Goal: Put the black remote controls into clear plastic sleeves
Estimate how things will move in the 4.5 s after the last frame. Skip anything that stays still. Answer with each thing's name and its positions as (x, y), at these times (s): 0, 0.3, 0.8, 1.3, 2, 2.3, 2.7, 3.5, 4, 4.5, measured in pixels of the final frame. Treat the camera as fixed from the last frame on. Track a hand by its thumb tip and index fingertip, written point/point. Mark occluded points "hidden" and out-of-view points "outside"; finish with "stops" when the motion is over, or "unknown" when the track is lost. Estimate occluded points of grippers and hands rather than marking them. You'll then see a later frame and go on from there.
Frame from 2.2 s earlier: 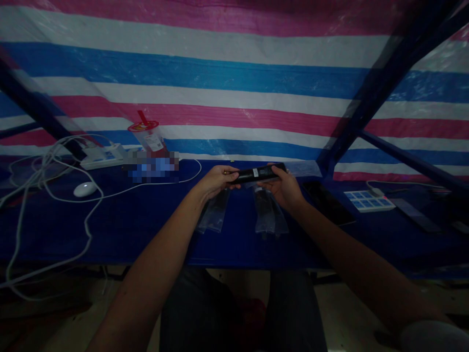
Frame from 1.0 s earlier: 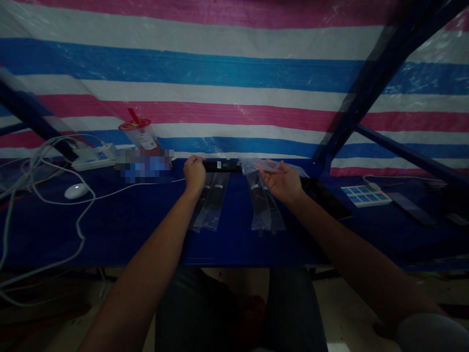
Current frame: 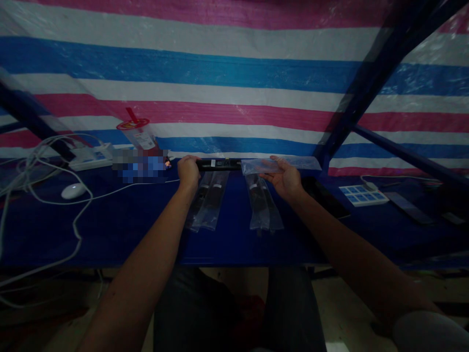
black remote control: (215, 164) (217, 166) (216, 165) (224, 166) (240, 167) (242, 167) (247, 168) (259, 163) (259, 164) (259, 182)
clear plastic sleeve: (281, 164) (280, 165) (279, 166) (275, 165) (278, 164) (276, 165) (269, 170) (257, 163) (256, 164) (258, 185)
right hand: (278, 160)/(273, 157) (276, 161)/(272, 158) (276, 162)/(272, 157) (272, 162)/(269, 159) (256, 171)/(263, 158) (253, 175)/(261, 159) (252, 176)/(259, 160) (258, 168)/(264, 161) (268, 162)/(268, 161) (260, 168)/(261, 163)

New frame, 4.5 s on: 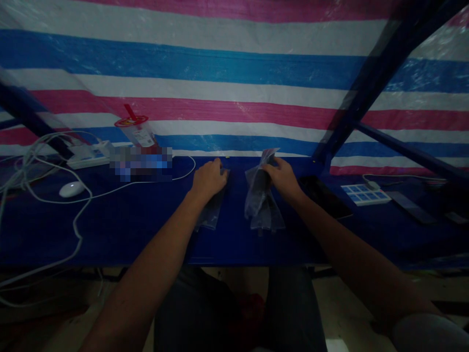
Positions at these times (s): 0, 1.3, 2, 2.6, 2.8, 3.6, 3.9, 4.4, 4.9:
black remote control: (261, 181) (253, 203) (247, 203) stops
clear plastic sleeve: (259, 184) (253, 207) (248, 207) stops
black remote control: (213, 201) (217, 200) (228, 177) (249, 165) (248, 164) (231, 150) (231, 158) (235, 162) (232, 165)
clear plastic sleeve: (213, 205) (216, 208) (227, 181) (252, 163) (252, 161) (241, 141) (250, 144) (261, 154) (280, 160)
left hand: (228, 172)/(224, 170) (228, 182)/(228, 169) (236, 172)/(243, 161) (238, 178)/(237, 162) (232, 175)/(229, 163) (226, 169)/(219, 165) (226, 170)/(220, 165) (226, 174)/(225, 161) (225, 172)/(222, 160)
right hand: (262, 166)/(263, 162) (244, 187)/(244, 182) (255, 166)/(255, 167) (274, 152)/(270, 161) (275, 151)/(268, 161) (262, 114)/(253, 130) (284, 119)/(271, 130) (273, 151)/(269, 157) (292, 151)/(278, 153)

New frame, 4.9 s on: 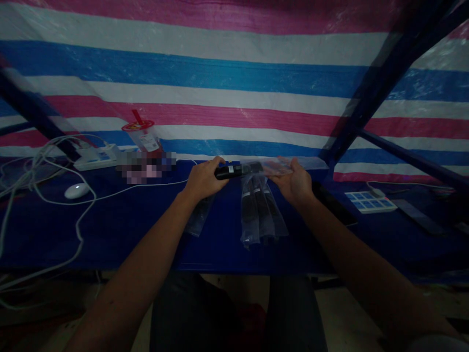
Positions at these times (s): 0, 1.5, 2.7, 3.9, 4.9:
black remote control: (235, 170) (248, 180) (247, 183) (255, 179) (252, 180)
clear plastic sleeve: (283, 166) (265, 185) (267, 185) (272, 185) (272, 184)
left hand: (227, 177)/(225, 165) (244, 180)/(239, 182) (243, 187)/(236, 188) (232, 172)/(228, 181) (240, 188)/(237, 181)
right hand: (294, 156)/(281, 158) (261, 175)/(259, 173) (257, 175)/(260, 176) (265, 172)/(268, 174) (263, 173)/(266, 174)

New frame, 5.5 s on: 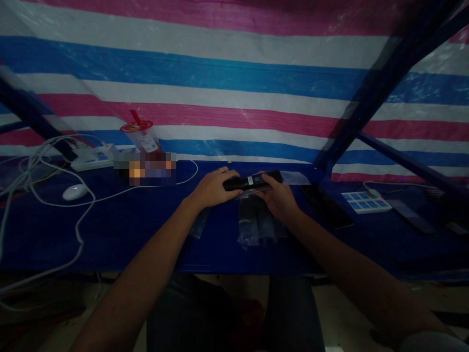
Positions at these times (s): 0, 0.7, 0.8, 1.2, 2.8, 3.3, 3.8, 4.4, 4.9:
black remote control: (252, 181) (253, 182) (253, 182) (253, 179) (218, 163) (219, 167) (220, 171) (232, 172) (247, 174)
clear plastic sleeve: (273, 186) (273, 186) (273, 187) (272, 186) (284, 171) (284, 170) (283, 171) (280, 172) (278, 172)
left hand: (242, 192)/(240, 180) (242, 192)/(242, 181) (242, 193)/(242, 180) (239, 177)/(243, 176) (199, 161)/(199, 163) unknown
right hand: (262, 175)/(264, 174) (262, 176)/(264, 174) (262, 175)/(263, 174) (265, 173)/(265, 173) (292, 162)/(279, 163) (294, 163)/(282, 162) (293, 165)/(281, 162) (280, 166)/(275, 165) (272, 166)/(269, 165)

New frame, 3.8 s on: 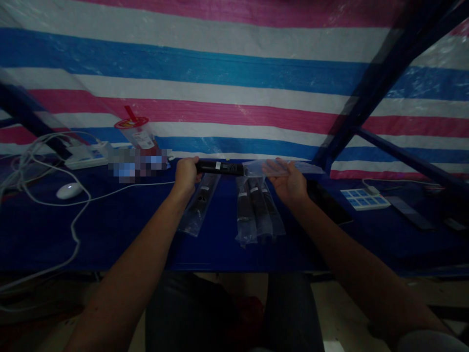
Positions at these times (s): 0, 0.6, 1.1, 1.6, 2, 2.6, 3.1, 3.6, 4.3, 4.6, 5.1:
black remote control: (218, 168) (230, 169) (245, 171) (260, 169) (273, 172) (259, 178) (240, 210) (236, 213) stops
clear plastic sleeve: (282, 168) (279, 169) (277, 169) (279, 168) (273, 171) (257, 181) (240, 214) (235, 217) stops
black remote control: (200, 200) (200, 200) (200, 200) (200, 200) (200, 200) (200, 200) (201, 209) (204, 196) (245, 173) (245, 167) (237, 163)
clear plastic sleeve: (199, 204) (199, 204) (199, 204) (199, 204) (199, 204) (199, 204) (200, 213) (204, 200) (247, 171) (249, 165) (246, 154)
left hand: (199, 158)/(196, 161) (211, 163)/(210, 165) (226, 167)/(227, 171) (236, 167)/(233, 176) (233, 170)/(227, 175) (224, 172)/(214, 174) (215, 189)/(213, 180) (221, 183)/(214, 170) (237, 184)/(238, 165) (227, 181)/(224, 171) (230, 180)/(224, 173)
right hand: (292, 162)/(279, 159) (279, 163)/(274, 162) (270, 163)/(267, 162) (255, 175)/(259, 169) (251, 177)/(254, 171) (263, 167)/(263, 167) (238, 194)/(234, 188) (234, 195)/(232, 193) (268, 163)/(263, 167) (272, 156)/(265, 166) (261, 139)/(253, 153)

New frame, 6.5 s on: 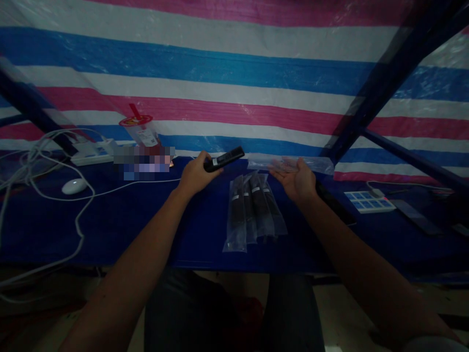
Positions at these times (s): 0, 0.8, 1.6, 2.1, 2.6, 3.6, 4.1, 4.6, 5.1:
black remote control: (223, 159) (247, 177) (248, 178) (251, 176) (255, 173) (255, 176) (252, 175) stops
clear plastic sleeve: (290, 164) (274, 181) (278, 181) (280, 180) (283, 179) stops
left hand: (223, 171)/(213, 163) (245, 184)/(236, 175) (240, 176)/(233, 178) (241, 178)/(238, 174) (232, 166)/(230, 173) (230, 164)/(226, 175) (239, 180)/(236, 170) (241, 184)/(241, 171) (234, 169)/(237, 169)
right hand: (299, 157)/(284, 159) (259, 170)/(256, 172) (262, 170)/(264, 170) (265, 169)/(267, 169) (270, 168)/(271, 169) (270, 168)/(271, 170) (269, 168)/(270, 170) (267, 167)/(270, 167) (269, 166)/(271, 166)

